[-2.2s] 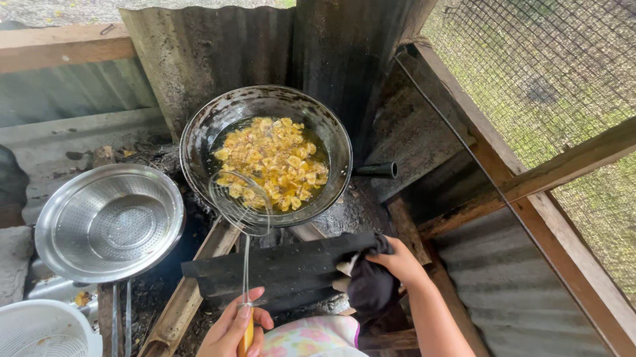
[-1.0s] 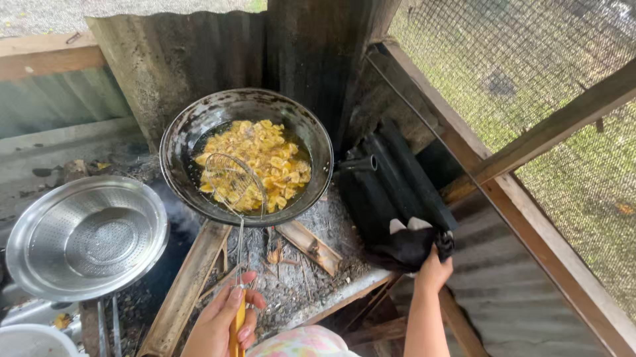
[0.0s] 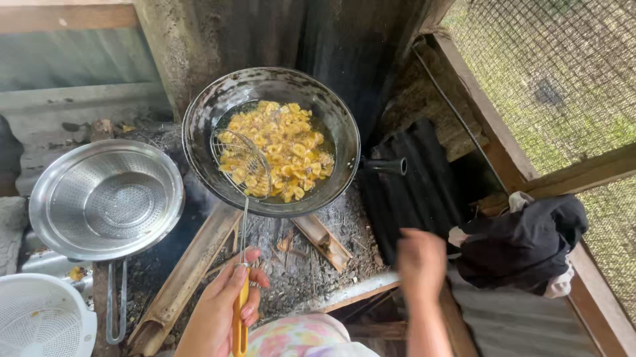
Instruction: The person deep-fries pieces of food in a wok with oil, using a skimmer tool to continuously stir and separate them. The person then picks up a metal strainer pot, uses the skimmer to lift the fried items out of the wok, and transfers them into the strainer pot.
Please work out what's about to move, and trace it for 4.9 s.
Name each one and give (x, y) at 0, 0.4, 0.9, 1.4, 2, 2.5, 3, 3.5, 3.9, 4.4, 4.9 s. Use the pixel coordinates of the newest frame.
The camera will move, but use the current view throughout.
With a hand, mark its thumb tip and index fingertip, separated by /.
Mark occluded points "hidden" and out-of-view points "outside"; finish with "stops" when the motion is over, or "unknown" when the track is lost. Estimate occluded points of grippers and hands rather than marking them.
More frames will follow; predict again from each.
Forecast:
wire skimmer with yellow handle: (244, 218) (247, 225) (246, 229) (251, 230) (252, 230) (253, 224) (255, 221) (263, 213) (253, 204) (247, 195) (260, 172)
black and white cloth: (522, 243) (522, 243) (522, 243) (522, 243) (522, 243) (522, 243) (522, 243) (522, 243) (513, 240) (559, 322) (412, 260)
short split bamboo piece: (323, 241) (318, 235) (304, 222) (307, 223) (307, 223) (303, 223) stops
small wood scrap: (285, 242) (285, 242) (285, 244) (285, 246) (277, 234) stops
left hand: (241, 270)/(256, 254) (242, 277)/(258, 263) (241, 283)/(258, 267) (247, 283)/(261, 267) (245, 282)/(261, 268) (247, 279)/(263, 264) (250, 279)/(265, 262) (260, 269)/(273, 257) (248, 260)/(263, 245) (244, 238)/(258, 227) (254, 202)/(266, 198)
right hand: (409, 250)/(410, 240) (327, 256)/(330, 254) (302, 225)/(303, 217) (283, 253)/(290, 249) (280, 245)/(284, 243) (301, 230)/(309, 224) (344, 204)/(343, 193) (353, 200)/(355, 181) (504, 229)/(561, 221) (571, 323)/(580, 318) (456, 246)/(463, 248)

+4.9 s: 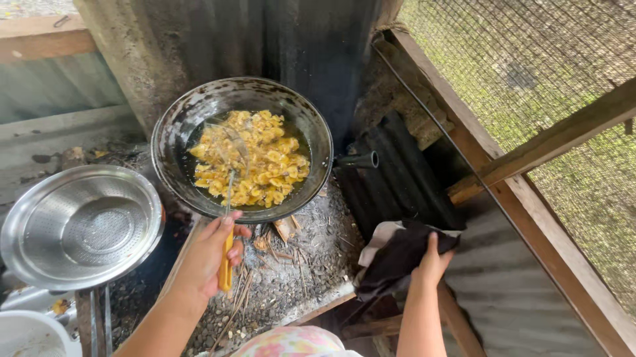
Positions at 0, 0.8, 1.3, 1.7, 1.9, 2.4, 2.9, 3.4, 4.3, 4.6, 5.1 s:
wire skimmer with yellow handle: (230, 188) (228, 168) (238, 175) (235, 181) (231, 180) (233, 187) (253, 191) (286, 199) (301, 162) (281, 154) (280, 190)
black corrugated metal sheet: (396, 183) (439, 245) (275, 266) (261, 264) stops
black and white cloth: (399, 256) (463, 321) (353, 269) (347, 258) (433, 255) (490, 230) (486, 238) stops
yellow fried slices: (250, 158) (245, 159) (249, 161) (248, 164) (243, 164) (246, 165) (245, 165) (239, 171) (244, 165) (240, 169) (237, 173)
left hand: (226, 220)/(239, 215) (225, 185)/(230, 191) (230, 185)/(234, 195) (234, 186)/(238, 206) (226, 190)/(230, 202) (230, 200)/(236, 208) (262, 217)/(268, 211) (331, 233)/(335, 220) (306, 222)/(302, 201) (294, 223)/(289, 203) (294, 224)/(294, 212)
right hand: (441, 236)/(448, 237) (498, 298)/(510, 290) (354, 232)/(354, 218) (358, 221)/(356, 210) (457, 230)/(477, 222) (499, 187)/(523, 211) (445, 211)/(458, 202) (350, 238)/(338, 211) (325, 163)/(325, 154) (316, 168)/(315, 157) (330, 226)/(315, 200)

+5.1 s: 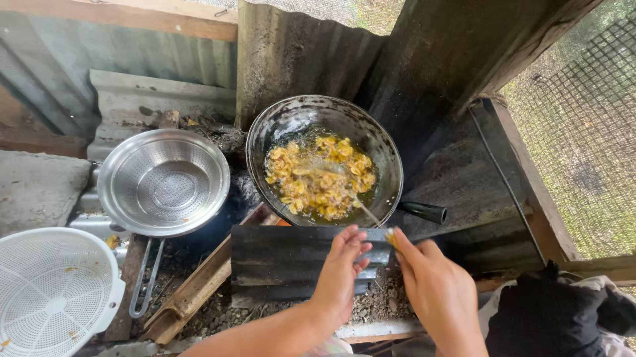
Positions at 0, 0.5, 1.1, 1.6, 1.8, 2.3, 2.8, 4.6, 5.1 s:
wire skimmer with yellow handle: (362, 206) (358, 203) (374, 184) (365, 206) (358, 198) (386, 193) (365, 168) (372, 194) (353, 192)
left hand: (357, 241)/(357, 230) (365, 252)/(368, 240) (365, 246)/(360, 225) (368, 257)/(366, 240) (369, 258)/(372, 244) (367, 242)/(364, 226) (365, 227)/(367, 217) outside unknown
right hand: (398, 255)/(391, 227) (387, 255)/(385, 235) (391, 219)/(395, 207) (398, 253)/(395, 230) (381, 241)/(380, 222) (401, 237)/(403, 220) (386, 208)/(389, 196) (395, 230)/(396, 215) (382, 233)/(379, 213)

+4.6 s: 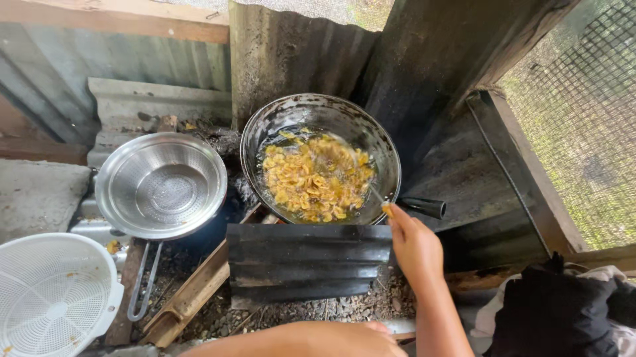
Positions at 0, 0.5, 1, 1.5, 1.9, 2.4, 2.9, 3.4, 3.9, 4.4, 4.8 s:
wire skimmer with yellow handle: (370, 185) (350, 184) (366, 212) (398, 172) (367, 158) (370, 217) (367, 208) (365, 186) (350, 189) (373, 208) (374, 213)
yellow fried slices: (316, 177) (325, 170) (321, 166) (318, 169) (310, 172) (322, 174) (319, 170) (317, 173) (323, 174) (321, 169) (323, 166)
right hand: (393, 221)/(394, 206) (380, 224)/(376, 204) (402, 265)/(394, 238) (414, 214)/(417, 198) (387, 190)/(388, 178) (412, 267)/(402, 241) (407, 259)/(401, 235) (392, 223)/(394, 206) (382, 234)/(375, 213) (412, 268)/(404, 242) (417, 273)/(409, 245)

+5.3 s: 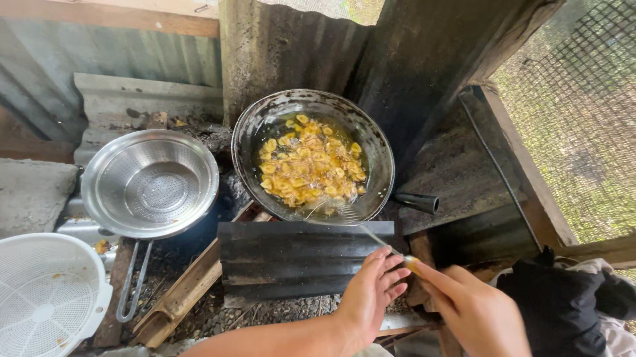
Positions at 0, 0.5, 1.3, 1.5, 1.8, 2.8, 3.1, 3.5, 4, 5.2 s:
wire skimmer with yellow handle: (370, 233) (368, 192) (361, 206) (355, 196) (321, 191) (356, 195) (366, 188) (354, 158) (337, 203) (336, 155)
yellow fried slices: (312, 164) (308, 165) (304, 173) (306, 165) (306, 166) (307, 166) (303, 168) (301, 176) (306, 169) (301, 175)
left hand: (377, 256)/(390, 249) (367, 235)/(373, 222) (369, 241)/(370, 231) (368, 241)/(368, 230) (341, 233)/(358, 222) (371, 250)/(380, 241) (365, 234)/(360, 218) (355, 226)/(348, 209) (357, 239)/(356, 224) (351, 215)/(340, 196)
right hand: (423, 282)/(412, 251) (392, 224)/(391, 211) (400, 260)/(392, 232) (382, 232)/(374, 210) (362, 227)/(343, 203) (397, 242)/(389, 221) (387, 213)/(390, 199) (373, 194)/(373, 182) (372, 252)/(364, 224) (356, 188)/(355, 174)

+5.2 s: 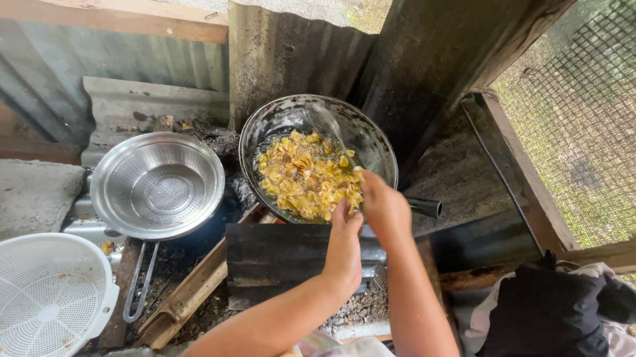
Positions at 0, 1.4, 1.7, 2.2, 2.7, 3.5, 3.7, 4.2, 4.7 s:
wire skimmer with yellow handle: (344, 157) (357, 202) (371, 209) (361, 204) (338, 189) (364, 198) (388, 180) (360, 153) (361, 209)
left hand: (358, 215)/(347, 197) (386, 261)/(392, 248) (388, 257)/(389, 247) (380, 238)/(370, 217) (371, 238)/(362, 219) (386, 248)/(381, 230) (379, 237)/(369, 220) (367, 223)/(355, 204) (377, 249)/(371, 233)
right hand: (363, 189)/(362, 176) (394, 252)/(385, 226) (410, 260)/(405, 235) (387, 226)/(388, 211) (369, 217)/(366, 200) (392, 250)/(388, 230) (402, 222)/(404, 207) (382, 192)/(383, 179) (395, 254)/(387, 230)

